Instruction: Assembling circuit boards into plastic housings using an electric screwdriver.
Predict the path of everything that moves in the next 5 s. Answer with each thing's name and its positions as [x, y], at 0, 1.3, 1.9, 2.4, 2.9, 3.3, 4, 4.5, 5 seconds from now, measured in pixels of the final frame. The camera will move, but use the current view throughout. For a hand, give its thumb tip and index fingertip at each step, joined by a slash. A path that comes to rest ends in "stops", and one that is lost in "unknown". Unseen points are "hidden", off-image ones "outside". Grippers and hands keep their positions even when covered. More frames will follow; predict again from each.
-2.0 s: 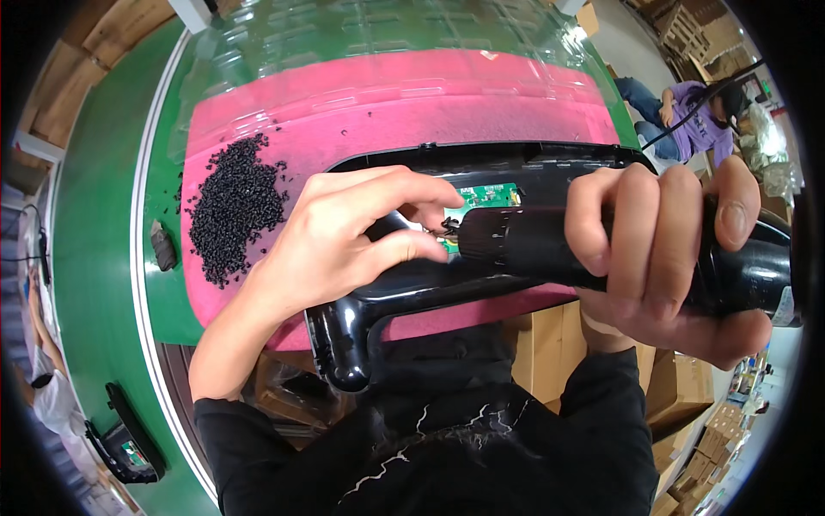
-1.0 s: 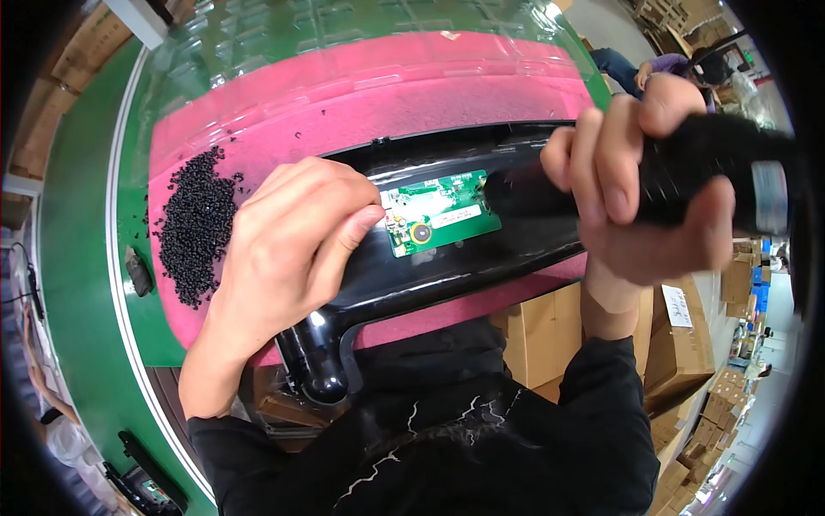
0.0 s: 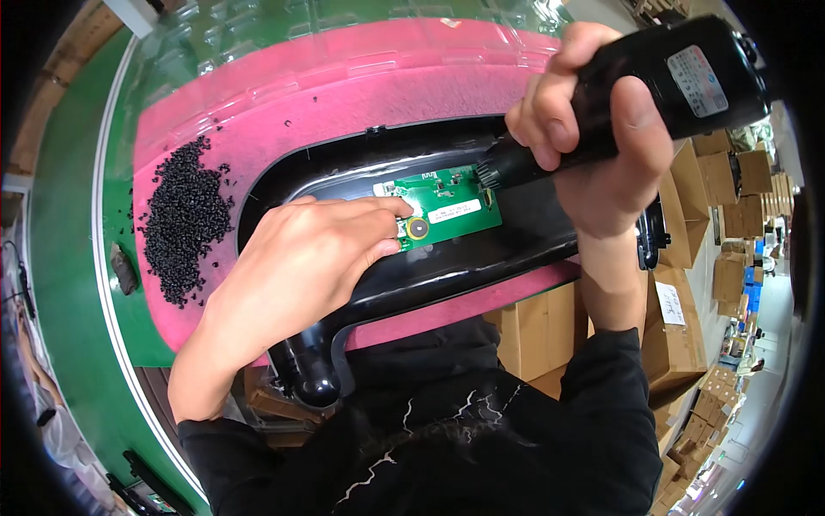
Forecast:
black electric screwdriver: [619, 106] [593, 260] [595, 224] [570, 116] [544, 100] [575, 143] [612, 272] [581, 214] [568, 230]
left hand: [389, 251]/[377, 239] [388, 238]/[395, 211] [374, 221]/[369, 213] [366, 223]/[356, 213] [372, 221]/[364, 214] [378, 226]/[369, 210] [386, 245]/[381, 229] [381, 209]/[365, 207] [376, 225]/[365, 209]

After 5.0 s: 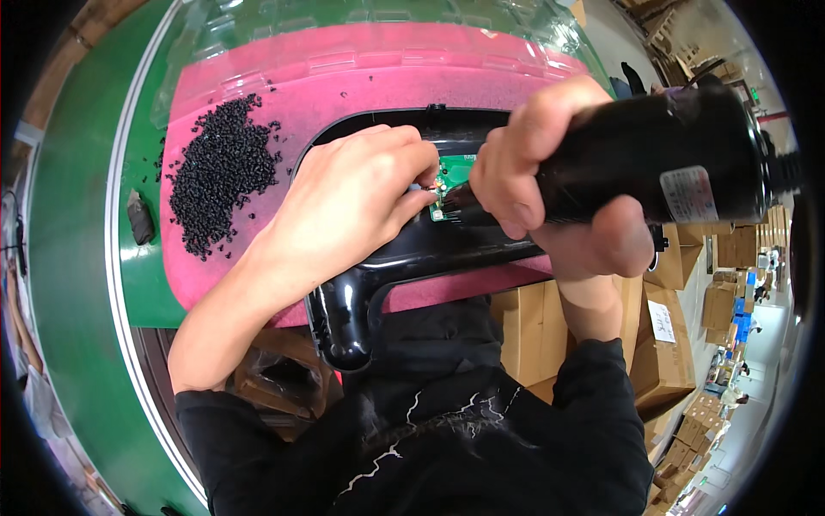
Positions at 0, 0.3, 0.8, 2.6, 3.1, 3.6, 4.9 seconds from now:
black electric screwdriver: [612, 165] [623, 200] [674, 165] [574, 87] stops
black plastic housing with green circuit board: [472, 206] [472, 206] [481, 203] hidden hidden hidden [45, 357]
empty open cardboard box: [544, 333] [544, 333] [544, 333] [544, 333] [574, 351] [612, 370] [628, 430]
left hand: [425, 190]/[419, 173] [440, 207]/[442, 185] [420, 225]/[444, 164] [125, 104]/[111, 101] [38, 308]/[23, 312] [499, 333]/[526, 323] [307, 324]/[316, 317]
right hand: [638, 217]/[526, 107] [762, 287]/[710, 159] [717, 175]/[646, 118] [607, 282]/[625, 283] [486, 336]/[500, 320] [580, 362]/[588, 378] [563, 306]/[573, 300]

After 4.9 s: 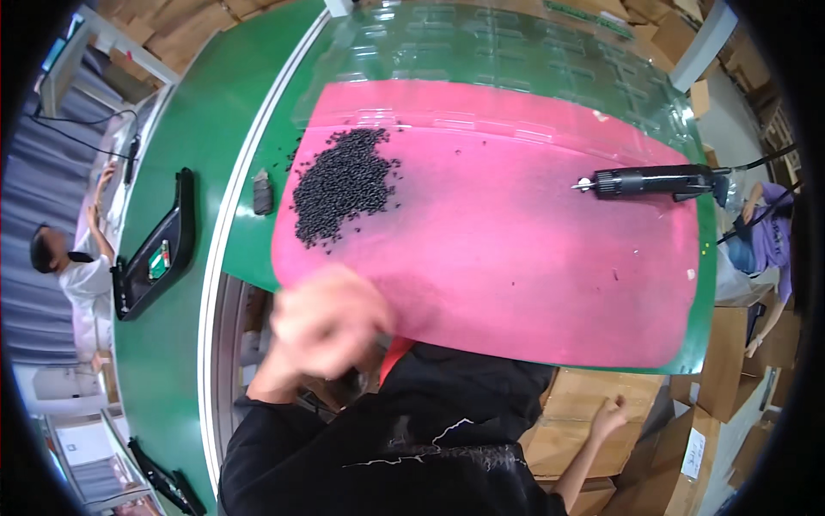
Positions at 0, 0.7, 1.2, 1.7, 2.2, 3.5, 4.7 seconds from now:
small dark box cutter: [263, 193] hidden hidden hidden [515, 414] [535, 429] [589, 424]
taped cardboard box of housings: [593, 419] [588, 413] [589, 412] [617, 447] [588, 417] stops
left hand: [368, 320]/[377, 317] [262, 194]/[243, 199] [223, 163]/[218, 167] [568, 418]/[569, 411] [543, 406]/[539, 386] [559, 383]/[559, 381] [552, 398]/[549, 401]
right hand: [610, 401]/[622, 398] [528, 411]/[536, 421] [529, 405]/[539, 414] [562, 422]/[563, 406] [517, 417]/[513, 415] [526, 433]/[526, 428] [570, 427]/[564, 422]

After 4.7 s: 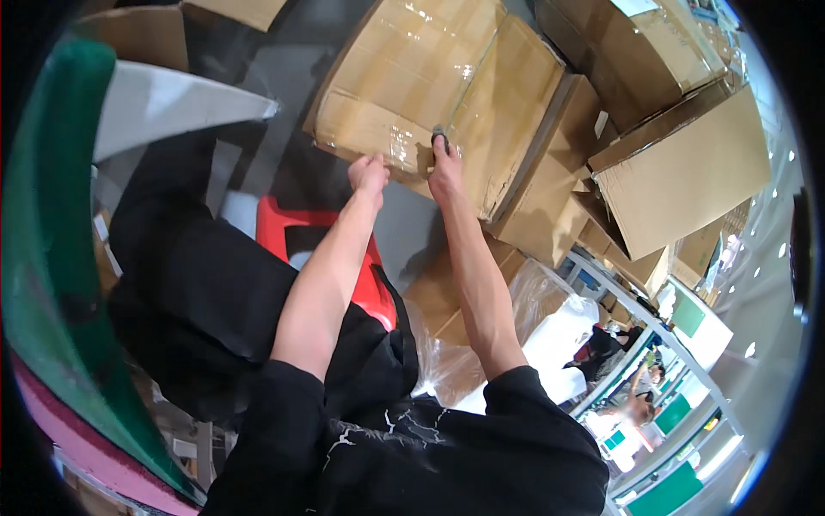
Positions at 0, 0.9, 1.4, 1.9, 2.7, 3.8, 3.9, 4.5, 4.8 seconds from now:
small dark box cutter: [440, 138] [434, 159] [471, 45] [459, 69] [474, 52] [424, 109] [428, 108] [406, 170] [393, 201]
taped cardboard box of housings: [438, 103] [406, 120] [405, 113] [403, 116] stops
left hand: [382, 152]/[384, 160] [326, 194]/[326, 199] [327, 205]/[327, 206] [327, 205]/[326, 205] [331, 204]/[329, 208] [330, 200]/[328, 204] [330, 200]/[327, 204] [334, 197]/[332, 198] [331, 189]/[331, 192]
right hand: [442, 137]/[429, 140] [424, 155]/[422, 159] [471, 43]/[482, 47] [453, 68]/[455, 64] [471, 52]/[482, 55] [422, 107]/[432, 101] [423, 110]/[432, 107] [403, 174]/[411, 172] [393, 211]/[400, 197]

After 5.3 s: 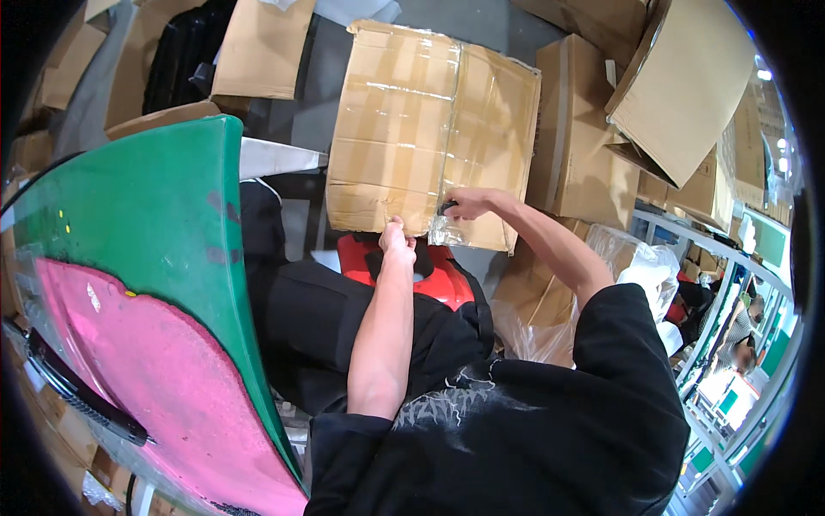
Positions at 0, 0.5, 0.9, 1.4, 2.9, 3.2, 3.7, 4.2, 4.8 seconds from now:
small dark box cutter: [447, 206] [494, 60] [477, 63] [471, 54] [456, 114] [495, 138] [562, 188] [618, 242] [445, 163]
taped cardboard box of housings: [433, 137] [433, 134] [431, 132] [430, 130] [428, 134] [431, 131] [432, 131] [451, 146] [436, 132]
left hand: [396, 214]/[398, 217] [395, 212]/[399, 217] [402, 215]/[407, 216] [411, 219]/[414, 224] [410, 212]/[415, 218] [411, 216]/[414, 220] [389, 206]/[397, 204] [388, 205]/[394, 203] [395, 215]/[399, 215]
right hand: [446, 216]/[450, 216] [489, 57]/[491, 74] [473, 54]/[480, 61] [465, 58]/[475, 53] [450, 112]/[456, 111] [431, 248]/[432, 242] [430, 197]/[434, 187] [620, 248]/[625, 245] [445, 161]/[456, 156]

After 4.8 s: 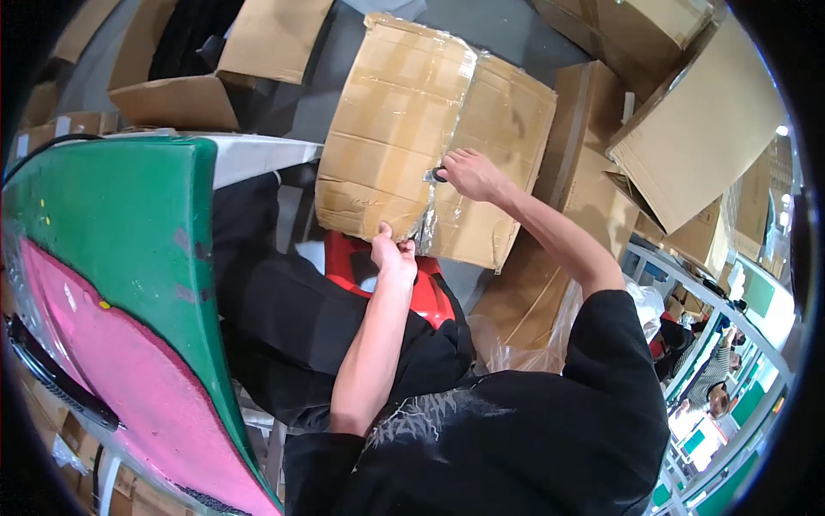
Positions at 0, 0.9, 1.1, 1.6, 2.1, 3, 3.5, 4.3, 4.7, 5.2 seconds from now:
small dark box cutter: [440, 174] [483, 69] [468, 66] [410, 177] [548, 226] [463, 174] [503, 150] [445, 217] [375, 262] outside
taped cardboard box of housings: [436, 142] [431, 139] [423, 135] [412, 129] [449, 158] [422, 156] [447, 175] [439, 188] [419, 189] [419, 189]
left hand: [382, 222]/[386, 221] [377, 239]/[379, 237] [363, 243]/[368, 240] [250, 258]/[262, 233] [253, 256]/[260, 228] [290, 247]/[282, 225] [302, 235]/[296, 216] [376, 251]/[363, 233] [385, 285]/[366, 280] outside
right hand: [440, 173]/[452, 169] [479, 67]/[484, 66] [467, 68]/[468, 62] [420, 180]/[420, 172] [551, 240]/[557, 228] [458, 181]/[462, 171] [490, 148]/[500, 154] [424, 229]/[422, 217] [400, 275]/[376, 246] [406, 203]/[410, 191]

